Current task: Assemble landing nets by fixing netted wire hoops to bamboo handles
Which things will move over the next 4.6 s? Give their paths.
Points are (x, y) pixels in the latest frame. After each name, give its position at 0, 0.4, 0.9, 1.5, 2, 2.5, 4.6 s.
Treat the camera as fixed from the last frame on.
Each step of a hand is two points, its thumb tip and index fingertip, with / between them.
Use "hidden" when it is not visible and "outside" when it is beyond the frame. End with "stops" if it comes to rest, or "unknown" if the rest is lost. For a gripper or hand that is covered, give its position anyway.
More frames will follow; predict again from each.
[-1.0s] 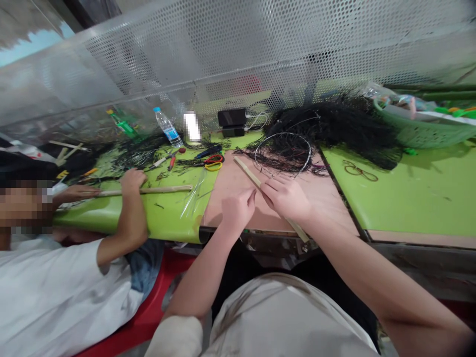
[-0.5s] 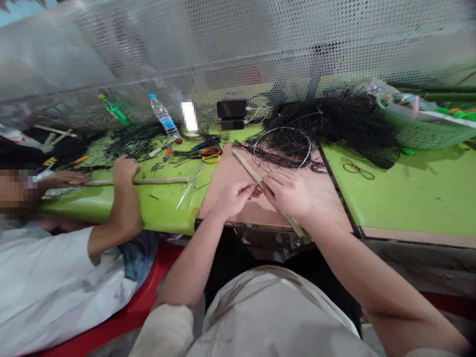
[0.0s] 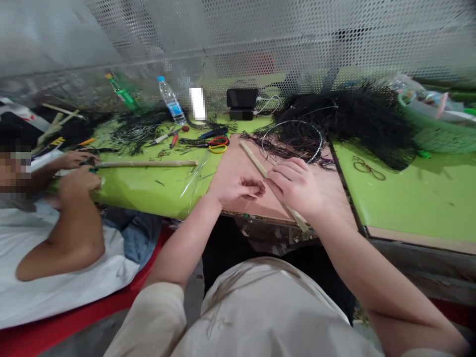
short bamboo handle: (274, 186) (275, 186) (275, 185) (276, 184) (270, 173) stops
thin silver wire piece: (263, 184) (262, 188) (261, 200) (263, 200) (265, 221) (264, 217) hidden
left hand: (262, 190)/(263, 189) (264, 199)/(264, 191) (269, 197)/(264, 191) (262, 201)/(263, 195) (271, 215)/(272, 204) (267, 218)/(262, 207) (166, 143)/(164, 146)
right hand: (270, 179)/(267, 182) (271, 185)/(268, 187) (271, 189)/(272, 194) (267, 200)/(265, 202) (269, 208)/(275, 208) (263, 224)/(265, 209) (259, 179)/(257, 175)

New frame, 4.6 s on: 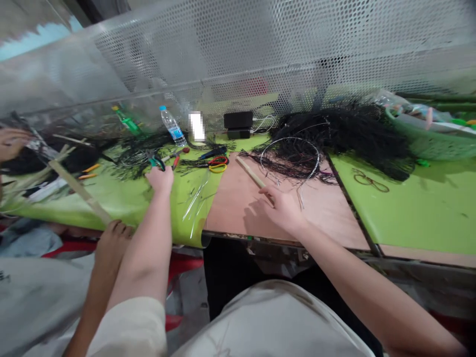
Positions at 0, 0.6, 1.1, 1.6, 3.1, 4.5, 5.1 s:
green and black pliers: (158, 165) (266, 205) (304, 225) (321, 222) (271, 239) (284, 257) (284, 261)
thin silver wire piece: hidden hidden hidden hidden (251, 208) (256, 214) (256, 219)
left hand: (167, 167)/(166, 170) (267, 240)/(265, 231) (248, 210)/(239, 204) (260, 199)/(262, 203) (255, 202)/(248, 194) (255, 211)/(249, 209) (252, 210)/(250, 213)
right hand: (260, 200)/(258, 195) (264, 224)/(260, 217) (306, 255)/(299, 238) (327, 231)/(311, 232) (276, 232)/(253, 235) (300, 294)/(269, 261) (308, 303)/(263, 260)

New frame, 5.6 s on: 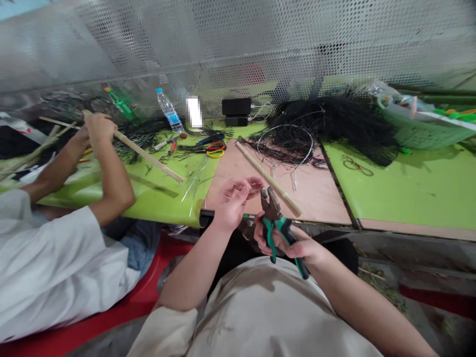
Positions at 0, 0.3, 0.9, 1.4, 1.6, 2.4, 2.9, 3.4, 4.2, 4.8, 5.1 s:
green and black pliers: (278, 225) (277, 225) (278, 223) (274, 219) (272, 213) (272, 213) (273, 214) (274, 215) (275, 214) (275, 208) (274, 205)
thin silver wire piece: (254, 190) (253, 192) (254, 190) (256, 189) (254, 185) (257, 186) (261, 189) (262, 189) (260, 190) (246, 182) (242, 191)
left hand: (250, 188)/(247, 189) (249, 189)/(247, 190) (250, 188)/(248, 189) (250, 186)/(250, 187) (249, 180)/(249, 181) (251, 170)/(266, 181) (254, 169)/(267, 181) (252, 167)/(266, 179) (253, 169)/(268, 183) (265, 181)/(264, 180) (263, 187)/(263, 185)
right hand: (291, 256)/(258, 224) (292, 256)/(259, 223) (286, 255)/(260, 224) (278, 248)/(261, 224) (265, 229)/(262, 220) (268, 231)/(263, 220) (274, 238)/(261, 221) (273, 235)/(257, 219) (275, 237)/(264, 224) (275, 229)/(268, 214) (272, 223)/(266, 212)

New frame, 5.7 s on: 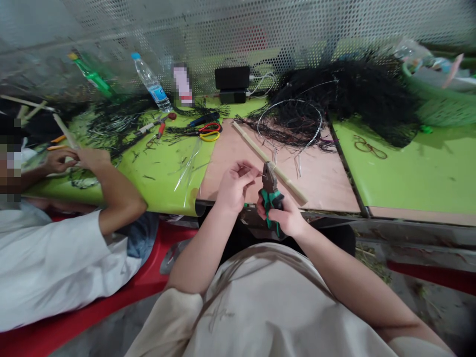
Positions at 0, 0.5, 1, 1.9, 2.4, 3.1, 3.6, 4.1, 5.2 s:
green and black pliers: (271, 197) (268, 195) (271, 198) (280, 216) (280, 223) (290, 221) (289, 213) (291, 224) (291, 252)
thin silver wire piece: (253, 176) (224, 161) (240, 169) hidden hidden hidden hidden hidden hidden
thin silver wire piece: hidden hidden hidden hidden (193, 166) (210, 175) (249, 227) (242, 193) (255, 223)
left hand: (261, 169)/(251, 168) (234, 152)/(228, 154) (243, 155)/(243, 157) (218, 166)/(219, 155) (202, 179)/(193, 168) (212, 181)/(214, 178) (258, 217)/(258, 216) (244, 199)/(238, 208) (256, 230)/(252, 238)
right hand: (268, 215)/(263, 204) (267, 211)/(262, 203) (279, 217)/(259, 204) (294, 237)/(267, 211) (294, 243)/(266, 216) (299, 242)/(272, 209) (298, 237)/(267, 200) (295, 243)/(275, 213) (287, 275)/(270, 238)

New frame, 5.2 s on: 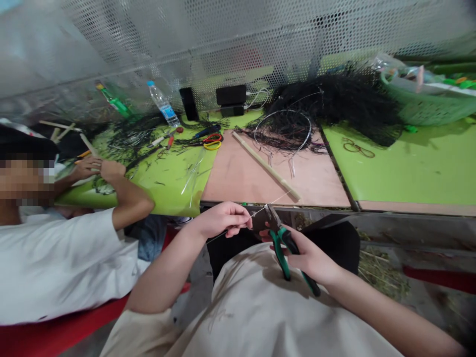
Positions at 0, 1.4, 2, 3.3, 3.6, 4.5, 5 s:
green and black pliers: (284, 241) (257, 214) (250, 205) (252, 188) (255, 187) (257, 186) (253, 183)
thin silver wire piece: (251, 216) (239, 199) (231, 204) (239, 178) (240, 177) stops
left hand: (251, 221)/(249, 228) (236, 204)/(237, 209) (232, 198)/(228, 203) (236, 179)/(239, 178) (239, 174)/(241, 176) (243, 170)/(244, 174) (238, 175)/(241, 177)
right hand: (281, 261)/(266, 230) (250, 218)/(246, 207) (243, 210)/(243, 206) (251, 197)/(248, 191) (250, 196)/(248, 190) (250, 194)/(249, 187) (254, 191)/(252, 185)

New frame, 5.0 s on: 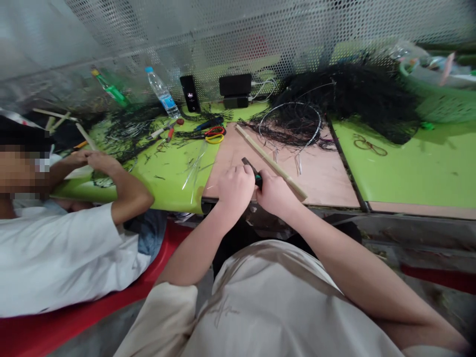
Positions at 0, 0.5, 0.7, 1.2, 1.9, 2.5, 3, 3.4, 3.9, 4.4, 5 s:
green and black pliers: (258, 179) (266, 180) (264, 179) (268, 183) (270, 184) (269, 184) (264, 186) (267, 190) (280, 183) stops
thin silver wire piece: (248, 173) (250, 172) (242, 167) (226, 155) hidden hidden hidden hidden hidden hidden hidden
left hand: (243, 171)/(245, 173) (249, 169)/(251, 174) (245, 167)/(247, 173) (232, 149)/(234, 149) (231, 153)/(230, 153) (231, 153)/(232, 154) (259, 168)/(262, 162) (243, 150)/(244, 147) (201, 163)/(200, 161) (206, 166)/(204, 163) (199, 162)/(201, 158)
right hand: (259, 188)/(257, 181) (258, 189)/(256, 181) (262, 187)/(259, 181) (263, 192)/(260, 187) (268, 195)/(264, 191) (269, 194)/(261, 189) (256, 196)/(253, 189) (269, 204)/(259, 195) (282, 195)/(268, 182) stops

